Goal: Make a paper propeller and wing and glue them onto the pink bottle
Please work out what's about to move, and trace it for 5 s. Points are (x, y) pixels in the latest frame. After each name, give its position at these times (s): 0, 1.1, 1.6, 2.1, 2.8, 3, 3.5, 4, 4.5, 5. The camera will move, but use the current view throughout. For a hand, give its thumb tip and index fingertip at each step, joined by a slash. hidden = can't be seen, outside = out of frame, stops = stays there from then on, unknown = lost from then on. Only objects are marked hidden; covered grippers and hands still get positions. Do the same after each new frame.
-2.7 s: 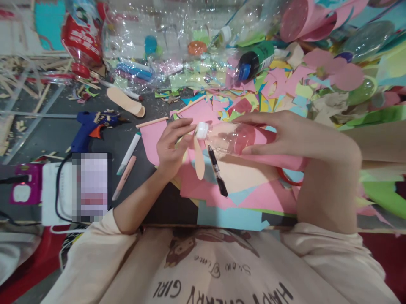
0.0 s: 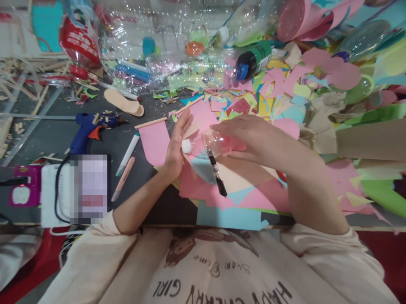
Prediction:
plastic bottle wrapped in pink paper: (228, 144) (227, 63) (236, 79) (195, 137) (200, 133) (203, 127) (200, 128) (208, 138) stops
black pen: (217, 173) (220, 170) (250, 160) (255, 151) stops
left hand: (179, 139)/(189, 113) (187, 129)/(178, 119) (208, 149)/(194, 122) (180, 131)/(175, 106) (194, 143)/(181, 107) (201, 148)/(199, 118) (199, 143)/(198, 119) (201, 143)/(206, 126) (145, 119)/(159, 110) (106, 133)/(84, 134)
right hand: (222, 151)/(209, 132) (214, 160)/(219, 164) (238, 130)/(243, 116) (201, 177)/(213, 127) (204, 164)/(214, 134) (218, 150)/(215, 135) (235, 131)/(224, 127) (220, 150)/(212, 137) (218, 153)/(208, 136) (215, 157)/(207, 135)

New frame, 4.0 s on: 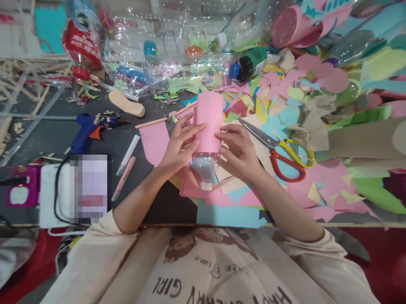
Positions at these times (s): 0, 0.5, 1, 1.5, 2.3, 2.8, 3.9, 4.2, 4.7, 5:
blue hot glue gun: (92, 127) (92, 127) (95, 123) (120, 110) (181, 79) (166, 77) (178, 78) (171, 81) (112, 75) (89, 108)
left hand: (201, 142)/(206, 126) (148, 119)/(162, 110) (107, 133)/(85, 134) unknown
right hand: (219, 149)/(212, 136) (217, 152)/(208, 136) (215, 156)/(207, 135) stops

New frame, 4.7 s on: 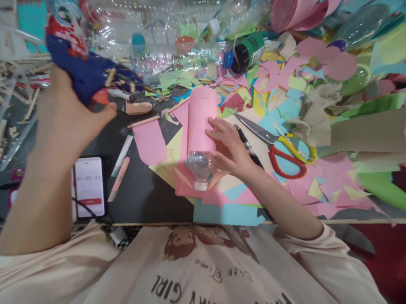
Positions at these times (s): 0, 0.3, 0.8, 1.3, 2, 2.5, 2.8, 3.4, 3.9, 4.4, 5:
plastic bottle wrapped in pink paper: (202, 135) (202, 135) (202, 136) (202, 135) (201, 137) (201, 137) (202, 137) (201, 136) (202, 136) (201, 140) (203, 147)
blue hot glue gun: (92, 74) (78, 110) (81, 116) (85, 123) stops
beige paper tail fin piece: (138, 107) (138, 107) (136, 106) (172, 82) (210, 84) (210, 88) (210, 88) (211, 89) (210, 89) (211, 86) (208, 93)
left hand: (122, 117)/(76, 62) (87, 130)/(73, 121) (129, 107)/(113, 95) (155, 81)/(157, 69) (192, 90)/(186, 82) (194, 95)/(187, 91) (193, 96)/(186, 90) (192, 95)/(201, 101) (197, 93)/(199, 102) (198, 109)/(211, 102) (206, 124)/(209, 117)

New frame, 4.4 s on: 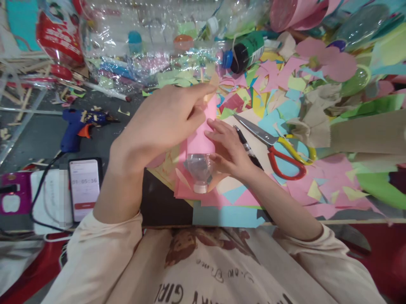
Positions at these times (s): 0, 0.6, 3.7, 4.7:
plastic bottle wrapped in pink paper: (200, 142) (202, 149) (194, 152) (193, 154)
beige paper tail fin piece: (210, 87) (207, 94) (199, 107) (199, 109)
left hand: (197, 111)/(210, 103) (206, 126)/(208, 118) (189, 116)/(189, 115) (190, 114)/(190, 119)
right hand: (208, 158)/(199, 135) (208, 158)/(199, 136) (200, 137)/(194, 116) (201, 138)/(207, 111)

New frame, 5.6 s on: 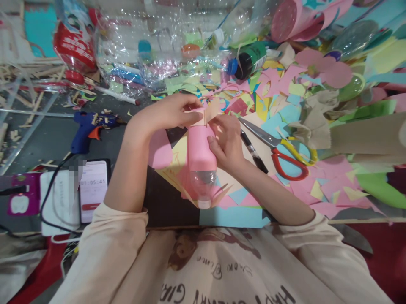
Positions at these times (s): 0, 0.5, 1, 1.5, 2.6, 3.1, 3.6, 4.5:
left hand: (201, 118)/(201, 117) (199, 122)/(198, 120) (198, 126)/(201, 119) (204, 118)/(197, 123) (195, 121)/(199, 124) (196, 118)/(194, 125) (195, 121)/(192, 125) (200, 116)/(193, 125)
right hand: (208, 140)/(211, 117) (208, 140)/(212, 118) (208, 139)/(205, 119) (207, 141)/(203, 122) (206, 140)/(201, 118) (206, 140)/(202, 118) (206, 139)/(200, 123) (205, 138)/(201, 119)

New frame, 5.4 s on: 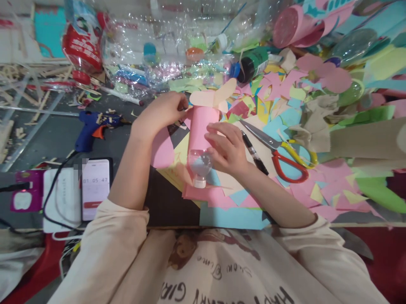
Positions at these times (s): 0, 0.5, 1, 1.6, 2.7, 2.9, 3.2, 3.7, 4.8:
blue hot glue gun: (94, 126) (94, 126) (94, 126) (94, 126) (88, 116) (118, 107) (176, 130) (174, 140) (176, 140)
beige paper tail fin piece: (213, 96) (204, 95) (201, 92) (205, 91) stops
pink paper wing: (187, 119) (182, 117) (146, 23) (249, 120) (261, 138) (264, 138) (262, 137) (251, 138) (251, 137)
left hand: (187, 115)/(187, 114) (180, 105)/(182, 105) (134, 38)/(152, 25) (216, 123)/(222, 126) (104, 129)/(83, 120) (128, 127)/(109, 111) (178, 146)/(165, 128) (175, 152)/(165, 138) (172, 151)/(166, 135)
right hand: (208, 151)/(202, 137) (200, 172)/(189, 144) (211, 159)/(195, 133) (234, 120)/(232, 128) (235, 139)/(234, 152) (237, 138)/(231, 155) (237, 137)/(234, 155) (228, 142)/(231, 164) (227, 144)/(230, 163)

